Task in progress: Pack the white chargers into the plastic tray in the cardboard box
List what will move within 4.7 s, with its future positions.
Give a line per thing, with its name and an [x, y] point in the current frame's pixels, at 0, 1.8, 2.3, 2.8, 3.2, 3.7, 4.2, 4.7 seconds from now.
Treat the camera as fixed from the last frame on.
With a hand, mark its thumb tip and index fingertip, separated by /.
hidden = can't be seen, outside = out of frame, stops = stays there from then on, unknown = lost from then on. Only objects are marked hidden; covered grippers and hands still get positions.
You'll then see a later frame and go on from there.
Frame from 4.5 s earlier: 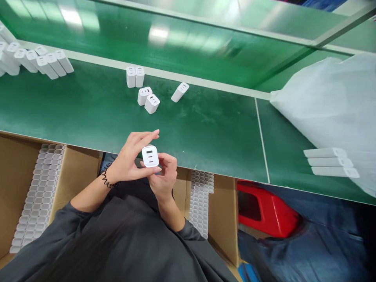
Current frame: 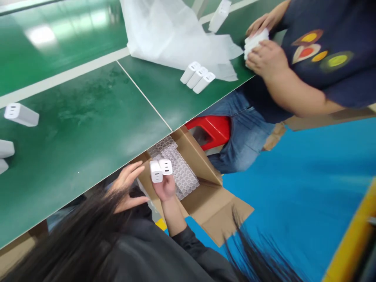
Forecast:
white charger shell: [156, 172] [59, 186] [45, 203] [27, 210] outside outside stops
white charger shell: [166, 167] [73, 174] [56, 191] [41, 198] [41, 199] [41, 199] [26, 205] [30, 204]
white charger shell: hidden hidden [91, 199] [30, 192] [35, 185] [38, 184] [37, 189] [29, 195]
left hand: [147, 196]/[145, 169] [75, 181]/[64, 166] [57, 202]/[46, 189] [39, 212]/[25, 191] [13, 210]/outside outside [12, 220]/[2, 191] [34, 207]/[5, 191]

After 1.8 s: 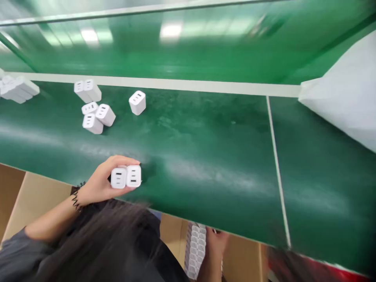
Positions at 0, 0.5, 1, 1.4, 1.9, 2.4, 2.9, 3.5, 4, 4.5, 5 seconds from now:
white charger shell: [119, 178] [101, 177] [90, 170] [79, 154] [67, 128] stops
white charger shell: [134, 176] [113, 176] [102, 171] [101, 171] [101, 171] [92, 167] [94, 168] stops
white charger shell: hidden [156, 237] [116, 170] [121, 167] [122, 168] [116, 168] [110, 169] [110, 170] [102, 163] [102, 169] [103, 169]
left hand: [132, 186]/[134, 166] [108, 187]/[109, 170] [95, 181]/[98, 158] [84, 162]/[84, 137] [80, 160]/[66, 140] [80, 171]/[90, 151] [95, 176]/[91, 152] [92, 177]/[89, 153] stops

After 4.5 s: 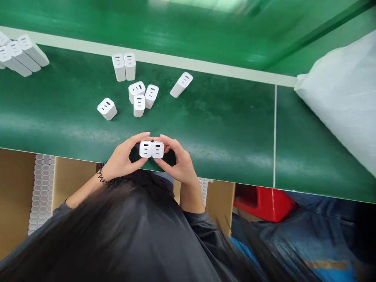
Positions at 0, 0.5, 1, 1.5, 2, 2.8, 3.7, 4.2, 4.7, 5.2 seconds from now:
white charger shell: [146, 149] [146, 150] [146, 149] [140, 149] [131, 150] [130, 148] [133, 151] [88, 147] [49, 187] [60, 188]
white charger shell: [157, 150] [158, 150] [159, 150] [155, 107] stops
left hand: [146, 157]/[151, 133] [146, 157]/[151, 134] [146, 157]/[151, 134] [142, 158]/[140, 136] [136, 162]/[127, 141] [133, 159]/[129, 141] [138, 165]/[137, 138] [63, 147]/[89, 139] [35, 210]/[42, 181] [56, 192]/[53, 185]
right hand: [156, 158]/[160, 136] [155, 159]/[157, 139] [154, 158]/[157, 139] [156, 119]/[159, 96] [159, 120]/[157, 107] [160, 120]/[154, 117] [161, 122]/[154, 118] [156, 126]/[149, 120] [110, 159]/[98, 153] [76, 191]/[55, 189]

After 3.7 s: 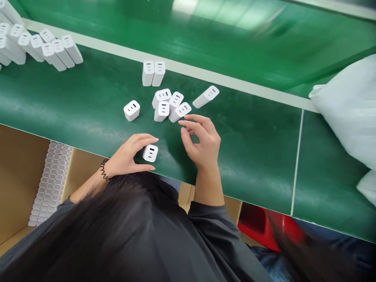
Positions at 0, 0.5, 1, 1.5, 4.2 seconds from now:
white charger shell: [150, 153] [105, 143] [58, 179] [66, 179] hidden
left hand: [155, 168]/[159, 141] [90, 139]/[110, 135] [54, 195]/[62, 169] [68, 181]/[66, 174] unknown
right hand: [185, 129]/[177, 124] [178, 132]/[173, 126] [130, 157]/[121, 150] [88, 183]/[70, 178] [340, 155]/[329, 146]

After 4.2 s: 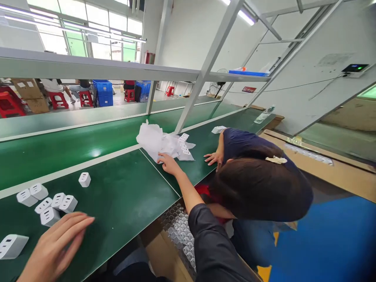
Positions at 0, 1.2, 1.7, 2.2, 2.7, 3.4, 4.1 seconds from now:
thin white foam sheet: [162, 145] [153, 148] [152, 150] [151, 151] [147, 154] [143, 161] [140, 165]
right hand: [163, 164]/[158, 163] [158, 145]/[160, 143] [159, 150]/[160, 145] [162, 151]/[164, 147] stops

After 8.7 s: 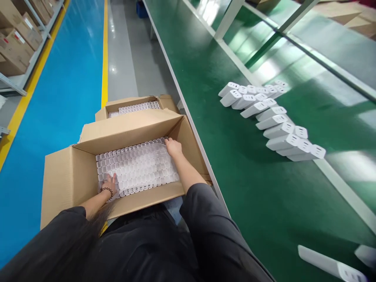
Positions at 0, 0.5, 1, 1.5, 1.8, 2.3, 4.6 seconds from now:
left hand: [117, 189]/[115, 175] [120, 191]/[120, 174] [123, 187]/[116, 171] [122, 184]/[115, 169] [125, 186]/[120, 170] [133, 177]/[129, 163] unknown
right hand: [164, 146]/[165, 142] [165, 145]/[167, 142] [161, 148]/[161, 142] [160, 152]/[161, 147] [156, 156]/[158, 150] [161, 153]/[163, 149] unknown

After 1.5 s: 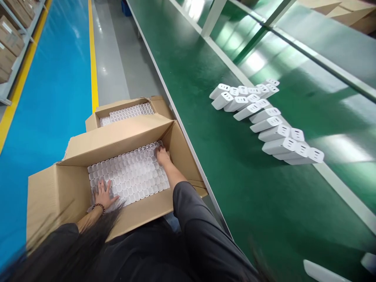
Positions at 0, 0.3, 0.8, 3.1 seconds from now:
left hand: [117, 196]/[109, 181] [121, 198]/[115, 181] [128, 187]/[123, 173] unknown

